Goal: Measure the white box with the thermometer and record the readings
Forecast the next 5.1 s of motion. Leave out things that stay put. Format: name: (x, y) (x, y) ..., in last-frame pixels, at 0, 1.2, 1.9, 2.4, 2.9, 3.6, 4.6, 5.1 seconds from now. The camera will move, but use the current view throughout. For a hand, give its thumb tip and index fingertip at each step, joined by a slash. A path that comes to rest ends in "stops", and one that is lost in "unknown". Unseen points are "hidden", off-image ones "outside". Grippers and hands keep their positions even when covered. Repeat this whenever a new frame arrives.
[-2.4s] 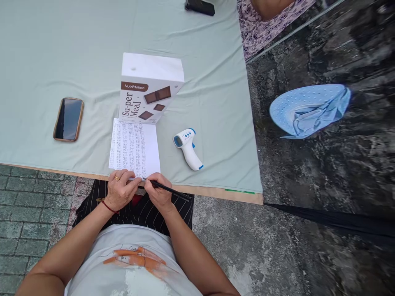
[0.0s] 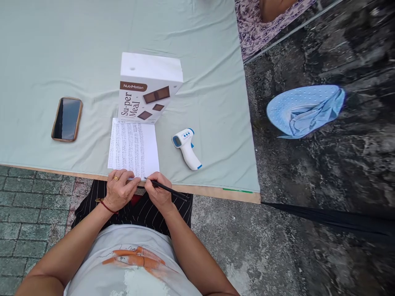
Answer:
white Super Meal box: (147, 89) (147, 89) (147, 89) (147, 89) (147, 89) (147, 89) (147, 89) (139, 90)
white and blue infrared thermometer: (186, 149) (186, 149) (186, 149) (186, 149) (186, 149) (186, 149) (181, 136) (158, 103)
black pen: (167, 189) (172, 196) (157, 188) (160, 186) (155, 193) (149, 151) (136, 139) (136, 139)
left hand: (135, 181)/(140, 179) (135, 181)/(139, 179) (126, 177)/(119, 161) (122, 177)/(118, 163) (117, 177)/(120, 170) (135, 201)/(133, 198) (127, 122)/(111, 85) (121, 105)/(121, 97)
right hand: (149, 180)/(148, 184) (157, 176)/(154, 171) (149, 173)/(152, 163) (150, 174)/(153, 164) (147, 179)/(148, 168) (155, 153)/(156, 145) (173, 143)/(174, 138) (150, 115)/(148, 120)

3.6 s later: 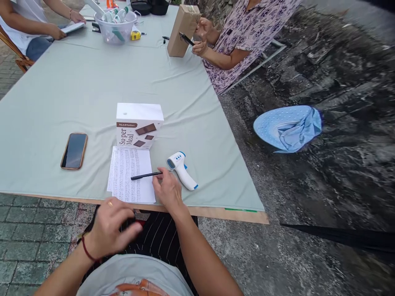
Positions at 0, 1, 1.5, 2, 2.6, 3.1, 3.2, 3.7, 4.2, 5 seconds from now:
white Super Meal box: (138, 126) (138, 126) (138, 123) (135, 122) (135, 122) (136, 122) (134, 122) (138, 123) (132, 119) (132, 114)
white and blue infrared thermometer: (181, 171) (176, 160) (151, 136) (148, 126) (146, 126) (161, 160) (166, 164) (176, 164) (184, 168) (184, 168)
black pen: (148, 175) (136, 165) (136, 165) (136, 165) (136, 165) (136, 165) (136, 165) (136, 165) (136, 165) (167, 143)
left hand: (139, 225)/(136, 222) (127, 151)/(114, 124) (123, 135)/(122, 129) (122, 133)/(123, 130) (125, 135)/(122, 130) (127, 136)/(122, 130) (126, 135)/(122, 130) (128, 141)/(120, 129) (123, 136)/(115, 125) (139, 148)/(140, 146)
right hand: (156, 176)/(156, 168) (171, 166)/(172, 161) (147, 144)/(146, 147) (143, 133)/(142, 137) (142, 132)/(141, 135) (155, 166)/(156, 166) (159, 171)/(159, 170) (171, 171)/(175, 166) (163, 167)/(163, 159) (153, 145)/(154, 146)

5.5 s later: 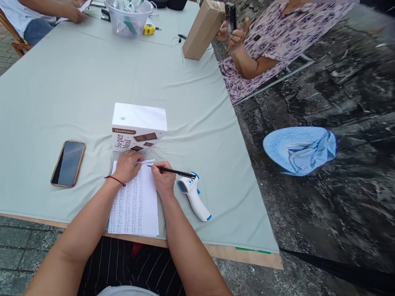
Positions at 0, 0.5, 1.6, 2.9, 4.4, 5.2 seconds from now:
black pen: (174, 171) (177, 169) (177, 170) (165, 171) stops

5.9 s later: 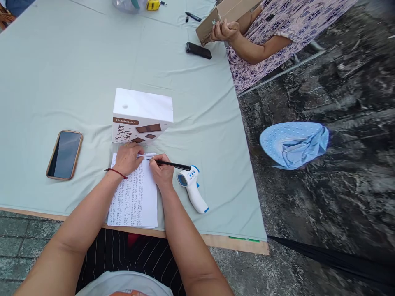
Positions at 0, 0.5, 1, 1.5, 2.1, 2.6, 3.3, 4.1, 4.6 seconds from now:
white Super Meal box: (141, 117) (141, 117) (138, 116) (139, 120) (139, 123) (139, 119) (138, 117) (129, 110) (132, 115)
white and blue infrared thermometer: (193, 188) (193, 188) (193, 188) (185, 177) (146, 162) (149, 162) (164, 178) (183, 170) (190, 184)
black pen: (171, 164) (178, 174) (141, 194) stops
left hand: (141, 156)/(143, 155) (141, 156)/(142, 156) (128, 133)/(115, 114) (123, 128)/(118, 120) (123, 130)/(125, 126) (123, 125)/(124, 122) (128, 131)/(118, 115) (114, 129)/(100, 117) (137, 147)/(140, 147)
right hand: (152, 160)/(153, 163) (163, 157)/(162, 155) (153, 176)/(149, 166) (177, 179)/(183, 174) (140, 157)/(138, 162) (138, 153)/(137, 161) (147, 169)/(147, 171) (176, 176)/(182, 164) (162, 172)/(161, 162)

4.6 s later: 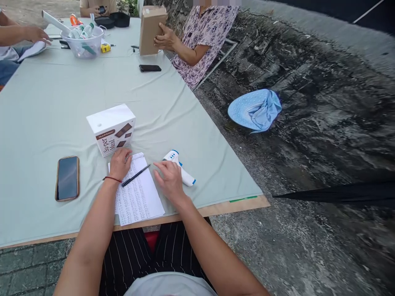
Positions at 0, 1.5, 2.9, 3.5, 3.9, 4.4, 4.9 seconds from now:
black pen: (136, 175) (163, 160) (160, 159) stops
left hand: (130, 156)/(132, 155) (138, 161)/(135, 160) stops
right hand: (158, 170)/(154, 162) (148, 161)/(148, 163) stops

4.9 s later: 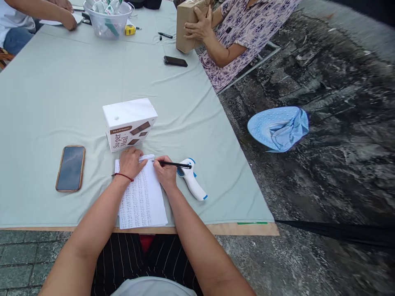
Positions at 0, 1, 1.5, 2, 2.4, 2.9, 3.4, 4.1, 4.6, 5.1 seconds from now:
white Super Meal box: (130, 125) (130, 125) (133, 126) (136, 128) (142, 132) (142, 132) (142, 132) (123, 121) (129, 123) (129, 124)
white and blue infrared thermometer: (191, 179) (191, 179) (187, 171) (176, 168) (150, 163) (149, 163) (149, 166) (193, 179) (192, 167) (195, 172)
black pen: (173, 164) (166, 175) (156, 178) stops
left hand: (144, 160)/(142, 158) (132, 147)/(132, 147) unknown
right hand: (157, 162)/(156, 163) (165, 164)/(161, 156) (179, 173)/(183, 161) (170, 172)/(168, 172) (146, 163)/(147, 170) (145, 163)/(145, 167) (144, 166)/(145, 170) (185, 183)/(180, 186) (184, 171)/(194, 165) (172, 172)/(166, 164)

